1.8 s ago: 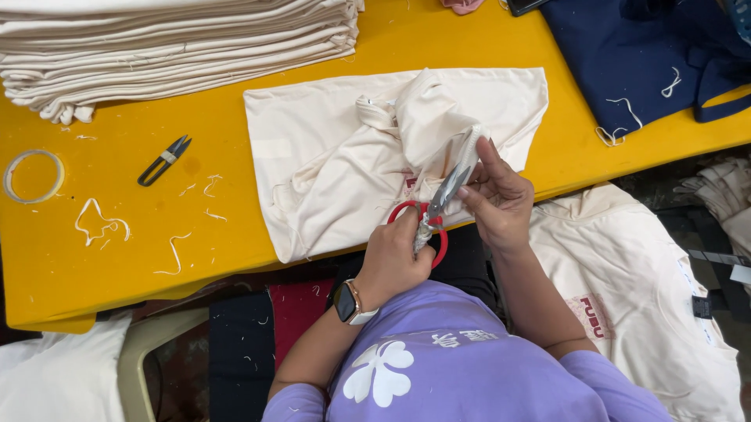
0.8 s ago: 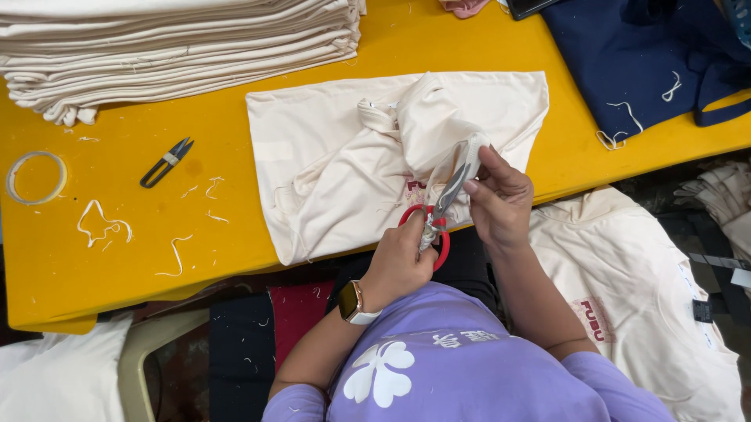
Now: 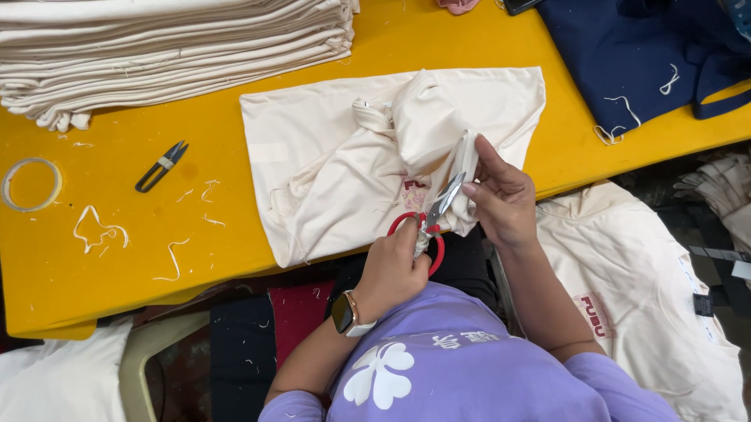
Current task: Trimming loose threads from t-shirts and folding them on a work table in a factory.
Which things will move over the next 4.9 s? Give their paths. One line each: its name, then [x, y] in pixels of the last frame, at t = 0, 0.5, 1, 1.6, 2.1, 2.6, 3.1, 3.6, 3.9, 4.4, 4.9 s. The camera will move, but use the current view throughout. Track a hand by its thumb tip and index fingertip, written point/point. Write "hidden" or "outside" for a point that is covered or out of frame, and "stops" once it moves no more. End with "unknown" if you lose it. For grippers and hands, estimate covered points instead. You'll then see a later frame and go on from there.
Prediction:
red-handled scissors: [428, 223] [382, 207] [432, 219] [441, 208] [441, 209] [446, 207] [451, 203] [446, 213] [446, 210] [447, 207] [447, 203]
left hand: [418, 254]/[418, 241] [390, 234]/[391, 203] [415, 246]/[420, 224] [428, 239]/[430, 221] [429, 241]/[430, 223] [433, 240]/[434, 224] [440, 239]/[437, 221] [435, 245]/[434, 232] [435, 245]/[438, 232] [435, 243]/[435, 225] [436, 242]/[437, 224]
right hand: [462, 188]/[480, 141] [534, 150]/[565, 105] [489, 166]/[541, 113] [476, 182]/[521, 130] [478, 180]/[512, 139] [467, 189]/[501, 139] [472, 186]/[502, 138] [478, 185]/[505, 144] [475, 189]/[502, 144] [474, 189]/[501, 142] [463, 195]/[493, 142]

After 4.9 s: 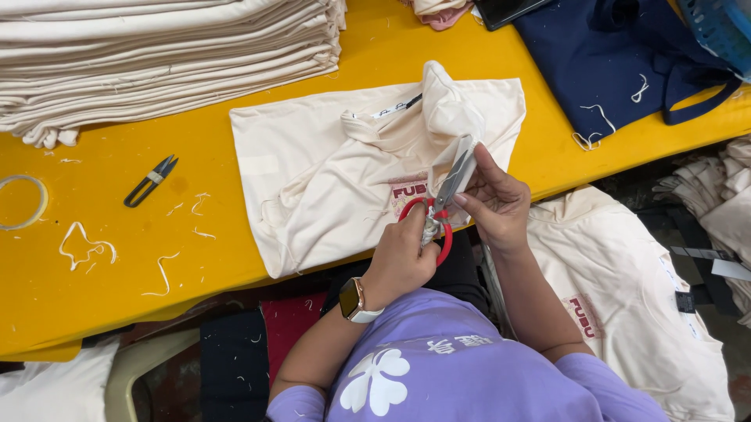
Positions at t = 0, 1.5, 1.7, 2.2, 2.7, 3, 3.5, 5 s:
red-handled scissors: [437, 209] [417, 209] [424, 218] [429, 220] [431, 218] [431, 215] [432, 213] [428, 225]
left hand: [428, 247]/[428, 230] [436, 231]/[431, 202] [419, 248]/[413, 226] [416, 252]/[416, 235] [419, 252]/[419, 235] [420, 247]/[421, 232] [425, 245]/[425, 229] [417, 260]/[415, 242]

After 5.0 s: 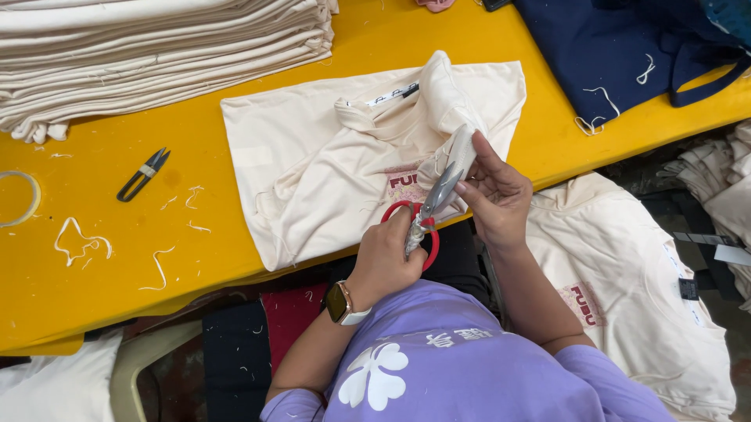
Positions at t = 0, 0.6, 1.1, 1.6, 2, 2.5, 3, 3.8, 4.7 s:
cream FUBU t-shirt: [374, 155] [375, 155] [375, 154] [374, 154] [377, 151] [418, 154] [390, 142] [415, 155] [419, 150]
red-handled scissors: [424, 216] [425, 213] [418, 216] [424, 213] [348, 181] [177, 191] [175, 206] stops
left hand: [415, 250]/[412, 232] [417, 245]/[418, 231] [411, 247]/[408, 231] [417, 247]/[416, 232] [355, 209]/[340, 185] [189, 189]/[184, 183] [197, 126]/[170, 111] [345, 116]/[348, 94] [389, 198]/[394, 178]
right hand: [452, 186]/[479, 137] [451, 184]/[477, 136] [450, 184]/[481, 120] [447, 184]/[479, 124] [458, 174]/[480, 123] [608, 123]/[603, 92] [381, 56]/[378, 22] [445, 141]/[437, 110] [401, 188]/[406, 186]

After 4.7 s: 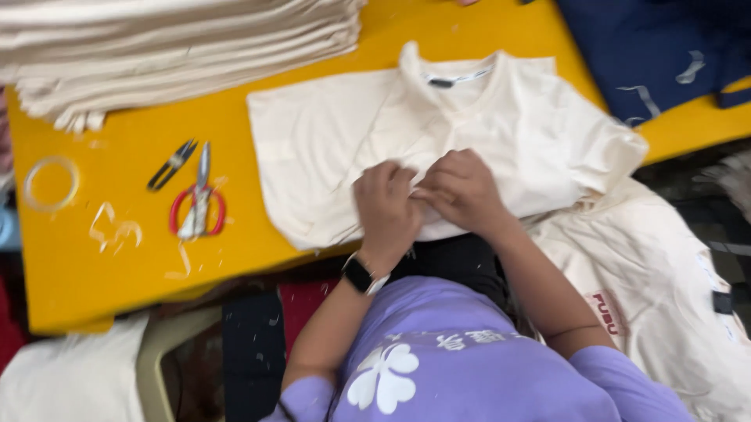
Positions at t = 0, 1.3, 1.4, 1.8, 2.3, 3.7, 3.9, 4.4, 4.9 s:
cream FUBU t-shirt: [440, 147] [448, 141] [453, 144] [450, 148] [462, 154] [479, 135] stops
red-handled scissors: [201, 196] [201, 196] [201, 196] [201, 196] [201, 196] [271, 205] [370, 229] [391, 233] [395, 232]
left hand: [407, 195]/[413, 175] [339, 204]/[332, 158] [351, 210]/[355, 165] [402, 235]/[397, 204] [446, 268]/[458, 244] [279, 231]/[268, 200] [359, 260]/[360, 221] [387, 265]/[385, 228] [392, 262]/[390, 230]
right hand: [419, 186]/[425, 183] [526, 162]/[495, 147] [521, 162]/[487, 147] [535, 143]/[490, 131] [570, 113]/[529, 133] [445, 201]/[445, 163] [444, 200]/[455, 158] [437, 205]/[460, 158] [434, 201]/[457, 156]

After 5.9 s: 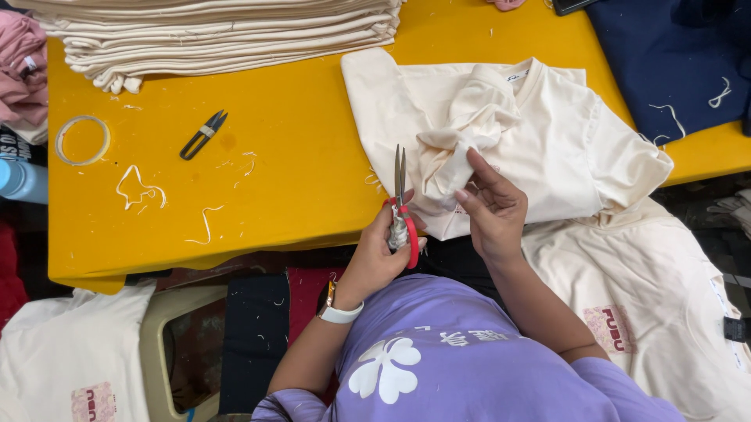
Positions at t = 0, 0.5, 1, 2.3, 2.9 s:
red-handled scissors: [399, 209] [396, 202] [422, 201] [438, 219] [443, 216]
left hand: [421, 240]/[415, 197] [432, 225]/[404, 181] [438, 220]/[427, 194] [427, 252]/[427, 231] [434, 249]/[432, 229]
right hand: [456, 192]/[477, 152] [460, 198]/[476, 159] [470, 189]/[482, 161] [464, 197]/[494, 147] [466, 197]/[493, 153]

